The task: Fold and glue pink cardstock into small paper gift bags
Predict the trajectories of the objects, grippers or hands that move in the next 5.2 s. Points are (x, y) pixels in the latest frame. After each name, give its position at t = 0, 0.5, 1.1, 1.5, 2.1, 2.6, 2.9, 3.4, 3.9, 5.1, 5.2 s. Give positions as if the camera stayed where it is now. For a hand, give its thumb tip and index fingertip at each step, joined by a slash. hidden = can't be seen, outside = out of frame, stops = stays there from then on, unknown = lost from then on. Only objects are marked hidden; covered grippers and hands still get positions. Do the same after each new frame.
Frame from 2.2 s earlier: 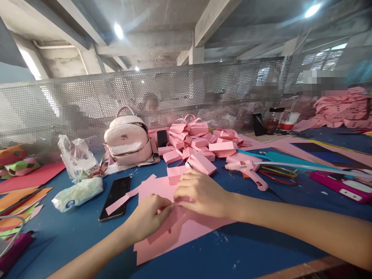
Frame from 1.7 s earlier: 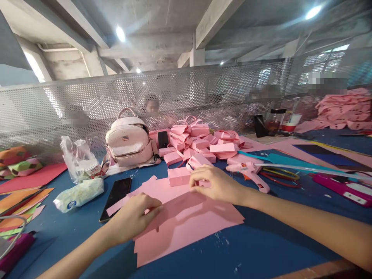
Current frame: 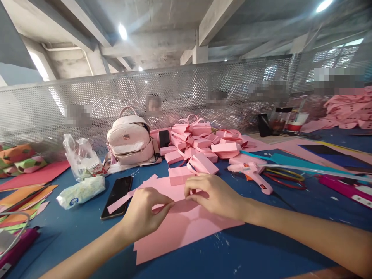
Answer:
wide pink cardstock strip: (179, 206) (176, 206) (184, 201) (177, 210) (188, 228) (195, 227) (194, 223) (190, 214) (190, 211) (188, 206) (188, 205)
left hand: (173, 202)/(176, 212) (152, 202)/(155, 211) (171, 191)/(175, 188) (183, 198)/(185, 200) (186, 201)/(185, 197) (194, 238)/(183, 235) (183, 190)/(177, 197) (183, 195)/(179, 201) (182, 196)/(178, 206) (184, 198)/(177, 203) (183, 196)/(175, 202)
right hand: (190, 193)/(191, 201) (198, 193)/(200, 198) (196, 199)/(191, 204) (196, 229)/(184, 236) (178, 192)/(178, 186) (182, 184)/(182, 181) (182, 194)/(181, 194) (184, 196)/(193, 202) (183, 196)/(193, 203) (182, 188)/(190, 193) (181, 191)/(192, 192)

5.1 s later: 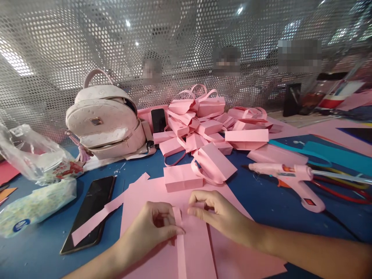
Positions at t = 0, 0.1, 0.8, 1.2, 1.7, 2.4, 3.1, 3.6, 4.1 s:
wide pink cardstock strip: (195, 248) (195, 246) (199, 242) (201, 240) (202, 237) (204, 237) (197, 226) (193, 222) (187, 211)
narrow folded pink paper strip: hidden hidden (182, 242) (183, 235) (184, 233) (183, 230) (178, 224) (176, 221) (173, 215)
left hand: (188, 229)/(177, 235) (186, 225)/(173, 233) (184, 223)/(177, 230) (184, 220)/(179, 232) (183, 227)/(179, 234) (186, 225)/(180, 231) (187, 229)/(182, 236) (189, 226)/(181, 233) (191, 228)/(183, 233)
right hand: (185, 211)/(197, 217) (183, 219)/(200, 217) (185, 219)/(196, 220) (184, 220)/(194, 220) (185, 213)/(197, 215) (184, 216)/(200, 218) (183, 215)/(200, 216) (183, 215)/(201, 215) (183, 220)/(196, 221)

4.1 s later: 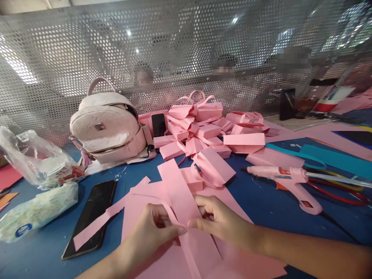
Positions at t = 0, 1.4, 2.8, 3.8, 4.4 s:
wide pink cardstock strip: (187, 213) (200, 221) (198, 216) (198, 208) (192, 208)
narrow folded pink paper strip: (173, 218) (182, 208) (170, 236) (180, 245) (175, 245)
left hand: (191, 230)/(184, 235) (194, 228)/(180, 231) (193, 228)/(184, 226) (193, 235)/(185, 233) (191, 236)/(184, 235)
right hand: (184, 222)/(196, 223) (189, 230)/(185, 217) (184, 220)/(187, 219) (188, 222)/(205, 222) (186, 227)/(191, 231)

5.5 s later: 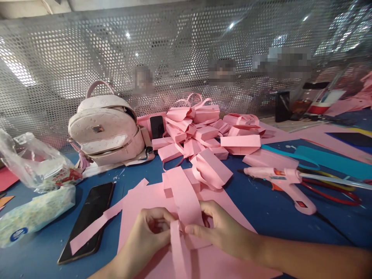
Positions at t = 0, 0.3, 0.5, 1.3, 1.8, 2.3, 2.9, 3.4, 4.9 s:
wide pink cardstock strip: (188, 205) (188, 204) (191, 206) (187, 204) (187, 204) (183, 205) (188, 201) (189, 200) (203, 263)
narrow folded pink paper strip: (176, 244) (181, 247) (169, 249) (176, 250) (165, 250) (163, 251) (168, 249) (175, 251) (131, 211)
left hand: (186, 233)/(177, 232) (187, 235)/(175, 236) (186, 233)/(179, 233) (192, 245)/(182, 244) (198, 250)/(187, 246) (195, 246)/(186, 246) (187, 230)/(181, 238) (184, 225)/(177, 235) (154, 228)/(179, 210)
right hand: (182, 228)/(178, 225) (182, 228)/(180, 224) (183, 230)/(180, 222) (182, 230)/(181, 226) (181, 230)/(182, 227) (180, 237)/(178, 227) (181, 231)/(188, 235) (182, 226)/(193, 238) (197, 259)/(212, 249)

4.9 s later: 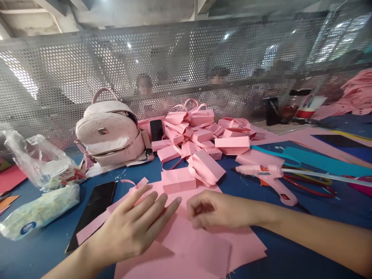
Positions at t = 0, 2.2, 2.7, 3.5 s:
wide pink cardstock strip: (195, 239) (185, 233) (182, 220) (182, 228)
left hand: (154, 213)/(176, 199) outside (168, 223)/(173, 225) (165, 224)/(178, 211)
right hand: (190, 234)/(204, 229) (195, 228)/(198, 229) (189, 211)/(189, 213) (191, 216)/(178, 210)

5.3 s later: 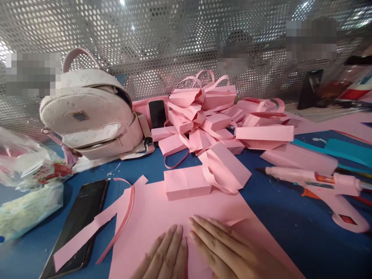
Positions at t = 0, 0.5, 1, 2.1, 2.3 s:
wide pink cardstock strip: (199, 252) (202, 262) (202, 265) outside outside
right hand: (215, 262)/(189, 237) (219, 275)/(189, 242) (221, 278)/(191, 247) (224, 278)/(195, 258) (226, 278)/(194, 258)

